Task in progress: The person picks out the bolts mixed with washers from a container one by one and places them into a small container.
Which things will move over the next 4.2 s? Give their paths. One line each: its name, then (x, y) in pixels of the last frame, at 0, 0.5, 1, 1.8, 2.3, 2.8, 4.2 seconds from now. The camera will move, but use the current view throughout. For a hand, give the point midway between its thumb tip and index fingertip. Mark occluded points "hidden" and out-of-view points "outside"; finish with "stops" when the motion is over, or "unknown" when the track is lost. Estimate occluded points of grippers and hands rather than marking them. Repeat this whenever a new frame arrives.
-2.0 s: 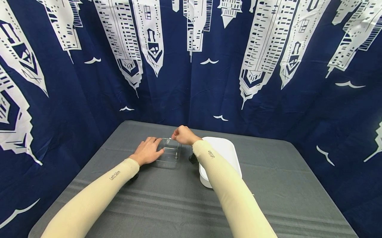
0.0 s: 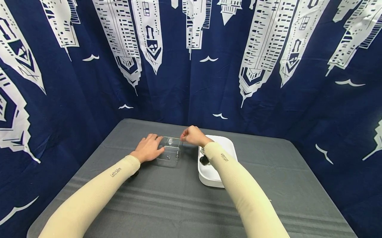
left hand: (168, 142) (170, 142) (177, 141) (190, 141) (198, 143) (204, 144) (206, 146)
right hand: (185, 140) (192, 142) (199, 142) (208, 144) (212, 146) (214, 147) (213, 149)

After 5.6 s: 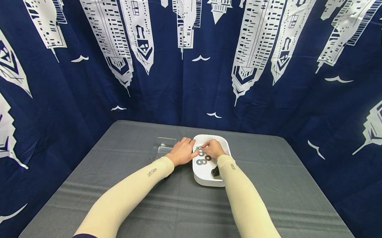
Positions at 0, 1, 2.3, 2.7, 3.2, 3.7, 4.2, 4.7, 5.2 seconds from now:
small silver bolt: (199, 148) (201, 148) (201, 146) (201, 144) (201, 141) (198, 139) (194, 138) (187, 138) (181, 138)
left hand: (200, 146) (200, 146) (201, 146) (201, 146) (199, 146) (194, 143) (187, 141) (180, 140) (172, 139)
right hand: (207, 150) (207, 150) (208, 146) (208, 144) (208, 141) (204, 139) (201, 138) (195, 138) (188, 138)

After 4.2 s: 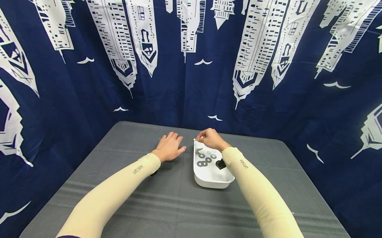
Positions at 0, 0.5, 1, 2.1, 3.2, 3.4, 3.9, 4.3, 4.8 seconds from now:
small silver bolt: (195, 139) (189, 139) (182, 139) (171, 140) (164, 142) (164, 142) (163, 144) hidden hidden
left hand: (188, 143) (181, 142) (173, 140) (163, 141) unknown
right hand: (202, 140) (196, 140) (189, 140) (177, 141) (170, 142) (170, 142) (170, 143) (174, 143) (182, 143)

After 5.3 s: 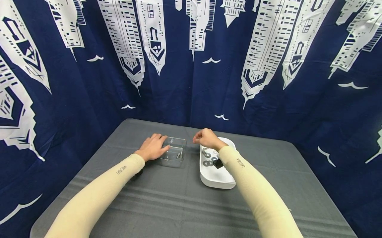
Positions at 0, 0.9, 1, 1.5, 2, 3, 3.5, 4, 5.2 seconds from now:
left hand: (173, 142) (185, 140) (187, 140) (194, 141) (200, 142) (210, 145) stops
right hand: (198, 142) (209, 144) (210, 145) (213, 147) (216, 150) (216, 154) (214, 154) stops

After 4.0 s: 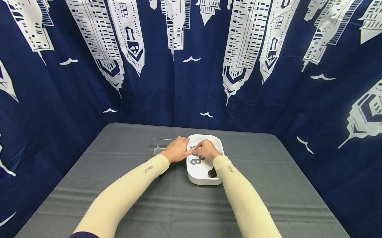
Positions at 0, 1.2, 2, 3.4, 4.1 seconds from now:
small silver bolt: (192, 148) (192, 148) (193, 148) (197, 143) (193, 140)
right hand: (198, 152) (198, 152) (199, 151) (204, 143) (200, 140)

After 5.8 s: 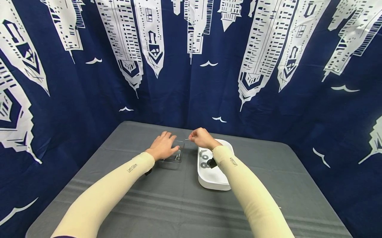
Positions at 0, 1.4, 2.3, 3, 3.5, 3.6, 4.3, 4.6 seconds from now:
small silver bolt: (188, 139) (174, 141) (171, 141) hidden hidden hidden hidden hidden
left hand: (181, 142) (170, 144) (170, 144) (170, 144) (171, 144) (171, 144) (176, 143) (180, 143)
right hand: (194, 139) (181, 141) (178, 141) (187, 143) (194, 144) (195, 144) (204, 146) (207, 147)

